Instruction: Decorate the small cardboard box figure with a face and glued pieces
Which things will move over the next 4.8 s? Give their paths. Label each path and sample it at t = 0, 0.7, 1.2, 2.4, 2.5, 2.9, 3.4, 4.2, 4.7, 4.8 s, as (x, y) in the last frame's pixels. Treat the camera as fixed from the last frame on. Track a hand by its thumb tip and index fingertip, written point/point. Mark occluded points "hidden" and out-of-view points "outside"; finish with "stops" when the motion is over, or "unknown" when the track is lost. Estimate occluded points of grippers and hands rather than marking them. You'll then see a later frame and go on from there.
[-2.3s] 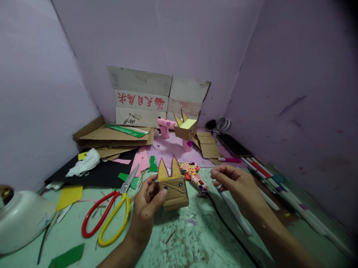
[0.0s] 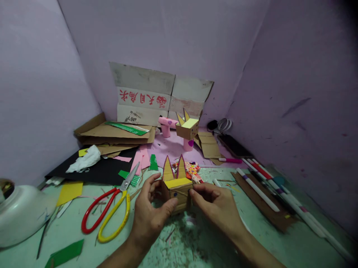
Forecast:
small cardboard box head with pointed ears and bright yellow top: (177, 194) (178, 194) (178, 194) (177, 193) (172, 186) (162, 177) (165, 178) (166, 180) stops
left hand: (175, 196)/(160, 176) (176, 197)/(160, 176) (175, 197)/(160, 175) (173, 193)/(159, 173) (166, 186)/(155, 170) (160, 180)/(149, 164) (167, 185)/(158, 163) (168, 191)/(157, 165) (169, 192)/(157, 166) (170, 193)/(156, 166)
right hand: (191, 191)/(186, 194) (190, 190)/(187, 193) (191, 192)/(186, 193) (190, 190)/(187, 192) (192, 183)/(188, 188) (187, 193)/(184, 192) (187, 200)/(182, 201) (199, 194)/(194, 193) (201, 196)/(197, 198) (198, 199)/(193, 201)

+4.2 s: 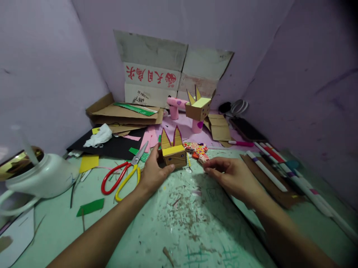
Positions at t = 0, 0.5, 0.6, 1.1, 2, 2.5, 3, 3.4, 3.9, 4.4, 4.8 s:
left hand: (176, 166)/(166, 143) (177, 167)/(166, 144) (178, 168)/(164, 144) (166, 171)/(146, 142) (180, 194)/(186, 199) (184, 188)/(189, 194) (189, 188)/(188, 196) (188, 188)/(188, 197) (187, 186)/(186, 192) stops
right hand: (206, 170)/(201, 169) (207, 172)/(203, 174) (204, 175)/(199, 176) (213, 161)/(211, 162) (197, 180)/(192, 184) (193, 172)/(197, 181) (182, 178)/(189, 191) (181, 178)/(188, 190) (183, 176)/(188, 188) (187, 175)/(191, 186) (185, 175)/(187, 187)

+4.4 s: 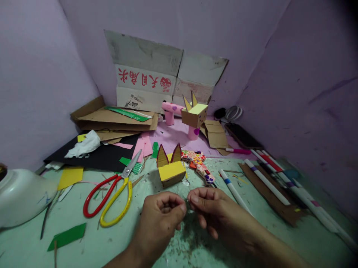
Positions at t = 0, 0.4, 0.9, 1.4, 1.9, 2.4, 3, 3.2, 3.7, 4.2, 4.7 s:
tiny cardboard piece: (187, 201) (185, 202) (184, 202) hidden hidden hidden (185, 207) (185, 208) stops
left hand: (187, 205)/(185, 210) (187, 206)/(185, 211) (186, 204)/(184, 211) (184, 204)/(184, 210) (184, 203)/(183, 210) (185, 212)/(185, 216) (188, 210)/(186, 213) (187, 212)/(186, 218) (185, 214)/(183, 217) (185, 213)/(182, 218) (188, 211)/(186, 217)
right hand: (186, 195)/(189, 206) (183, 196)/(185, 207) (182, 197)/(183, 207) (189, 192)/(190, 198) (227, 176)/(235, 182) (222, 173)/(226, 178) (185, 207)/(181, 210) (184, 209)/(181, 212) (186, 211)/(176, 215) (185, 210)/(184, 219) (181, 206)/(187, 212)

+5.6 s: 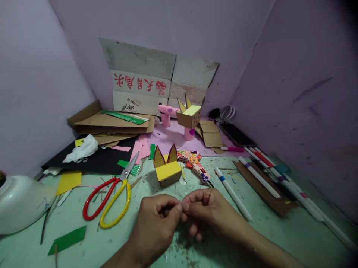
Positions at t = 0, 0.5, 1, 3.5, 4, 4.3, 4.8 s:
scissors with red and yellow handles: (121, 181) (121, 181) (121, 181) hidden hidden hidden (156, 200)
left hand: (183, 205)/(185, 220) (181, 204)/(185, 220) (149, 189)/(152, 191) unknown
right hand: (177, 206)/(182, 212) (178, 210)/(181, 211) (180, 203)/(184, 203) (193, 202)/(192, 197) (189, 200)/(191, 203) (182, 206)/(183, 206) (184, 208)/(182, 210)

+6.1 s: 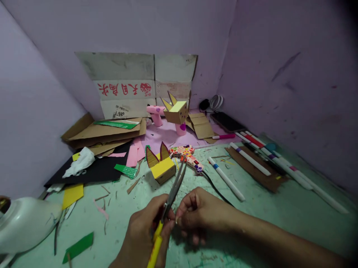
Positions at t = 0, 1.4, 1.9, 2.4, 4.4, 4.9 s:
scissors with red and yellow handles: (164, 214) (175, 223) (162, 209) (150, 198) hidden (159, 200)
tiny cardboard piece: (177, 220) hidden hidden (175, 208) (180, 204) hidden
right hand: (183, 227)/(176, 227) (178, 222)/(179, 224) (181, 220)/(176, 219) (179, 215)/(174, 209) (183, 211)/(181, 210) (182, 219)/(179, 217)

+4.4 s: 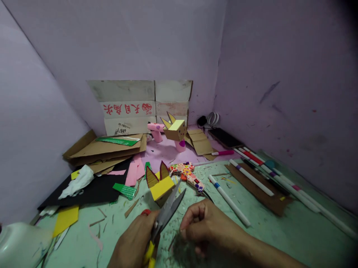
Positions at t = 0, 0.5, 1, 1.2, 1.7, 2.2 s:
scissors with red and yellow handles: hidden (159, 226) (164, 231) (166, 232) (167, 231) (150, 219)
tiny cardboard piece: (181, 231) hidden hidden hidden hidden (173, 235)
right hand: (184, 239)/(182, 238) (183, 250)/(181, 246) (183, 246)/(177, 247) (184, 248)/(176, 248) (181, 245)/(174, 247) (175, 240)/(170, 243)

